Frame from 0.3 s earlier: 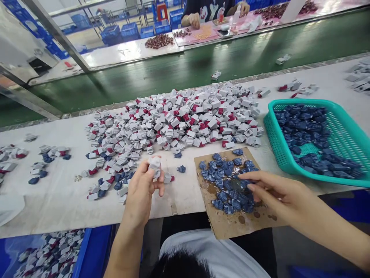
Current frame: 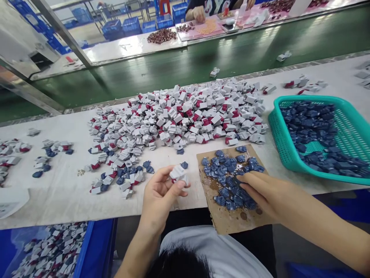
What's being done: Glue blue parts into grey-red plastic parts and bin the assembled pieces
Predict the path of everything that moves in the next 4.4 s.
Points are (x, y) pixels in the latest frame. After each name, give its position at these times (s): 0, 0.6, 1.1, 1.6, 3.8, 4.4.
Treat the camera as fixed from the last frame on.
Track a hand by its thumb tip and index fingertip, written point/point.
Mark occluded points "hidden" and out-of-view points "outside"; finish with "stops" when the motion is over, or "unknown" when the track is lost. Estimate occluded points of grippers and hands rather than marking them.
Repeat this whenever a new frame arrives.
grey-red plastic part: (179, 175) (211, 190) (217, 199) (219, 200) hidden hidden
blue plastic part: (243, 181) (235, 183) (231, 200) (230, 201) hidden hidden
grey-red plastic part: (214, 72) (214, 72) (214, 72) (214, 72) (147, 91) (129, 94)
blue plastic part: hidden hidden hidden hidden (268, 185) (236, 183)
left hand: (186, 177)/(177, 169) (232, 206)/(209, 187) (239, 216)/(215, 194) (239, 213)/(216, 197) (153, 86)/(150, 83) (139, 82)/(134, 88)

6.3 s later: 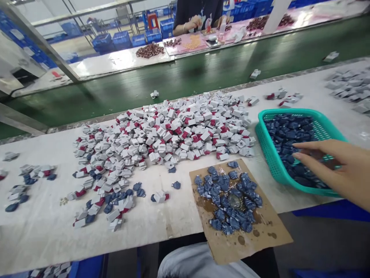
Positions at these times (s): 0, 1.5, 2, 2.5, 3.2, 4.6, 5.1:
grey-red plastic part: (154, 94) hidden (164, 192) (204, 204) (211, 220) hidden hidden
blue plastic part: hidden (235, 193) (232, 194) (232, 196) (230, 226) hidden hidden
grey-red plastic part: (255, 74) (255, 74) (255, 74) (255, 74) (255, 74) (255, 74) (163, 89)
right hand: (291, 152)/(289, 147) (241, 202)/(235, 207) (239, 207)/(235, 212) (240, 206)/(237, 213) (235, 227)/(231, 226) unknown

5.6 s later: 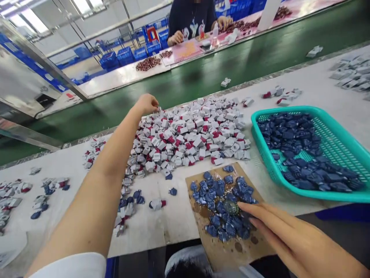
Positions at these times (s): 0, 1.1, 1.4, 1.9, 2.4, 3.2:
grey-red plastic part: (158, 110) (205, 217) (217, 214) (217, 220) (219, 226) (221, 219)
blue plastic part: hidden (233, 205) (238, 212) (226, 230) (223, 238) hidden
left hand: (161, 112)/(159, 107) (197, 237)/(198, 216) (218, 244)/(207, 217) (232, 263)/(209, 227) (233, 270)/(207, 232) (223, 233)/(217, 229)
right hand: (255, 225)/(237, 210) (237, 207)/(242, 213) (234, 216)/(236, 207) (229, 234)/(227, 231) (222, 243)/(228, 251) (212, 185)/(202, 195)

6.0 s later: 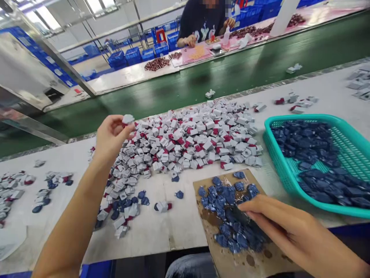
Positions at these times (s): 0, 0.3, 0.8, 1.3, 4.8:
grey-red plastic part: (128, 120) (149, 213) (196, 226) (197, 222) hidden
blue plastic part: (240, 212) (243, 220) hidden hidden hidden
grey-red plastic part: (210, 93) (210, 93) (210, 93) (210, 93) (117, 108)
left hand: (137, 122)/(126, 120) (158, 211)/(149, 205) (203, 240)/(192, 227) (206, 234)/(194, 221) (122, 113)/(112, 105)
right hand: (251, 218)/(238, 214) (244, 222)/(242, 223) unknown

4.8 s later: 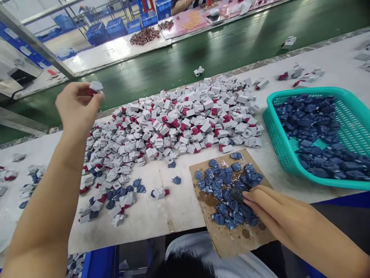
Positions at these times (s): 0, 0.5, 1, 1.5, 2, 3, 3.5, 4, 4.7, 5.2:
grey-red plastic part: (95, 87) (126, 215) (178, 223) (218, 220) (220, 229) hidden hidden hidden hidden hidden
blue plastic part: (238, 195) (237, 195) (235, 194) (240, 221) (234, 229) hidden hidden hidden hidden hidden
grey-red plastic part: (199, 71) (199, 71) (199, 71) (199, 71) (199, 71) (199, 71) (131, 88) (123, 74) (209, 223) (213, 200)
blue plastic part: hidden hidden hidden hidden hidden hidden hidden (265, 190) (251, 194) (242, 197)
left hand: (105, 96)/(90, 85) (134, 215)/(121, 211) (184, 229)/(176, 217) (249, 253)/(215, 215) (251, 265)/(216, 227) unknown

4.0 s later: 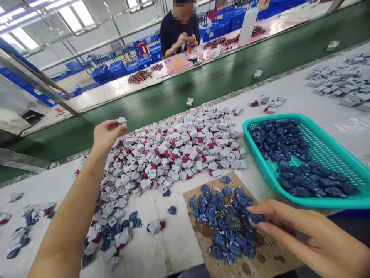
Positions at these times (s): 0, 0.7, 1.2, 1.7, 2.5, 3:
grey-red plastic part: (121, 122) (209, 262) (210, 233) (219, 247) outside hidden
blue plastic part: (256, 217) (243, 222) (235, 226) (230, 262) (105, 277) hidden
left hand: (128, 125)/(123, 125) outside/(197, 274) (213, 262)/(203, 232) outside/(212, 256) outside (54, 221)/(14, 206)

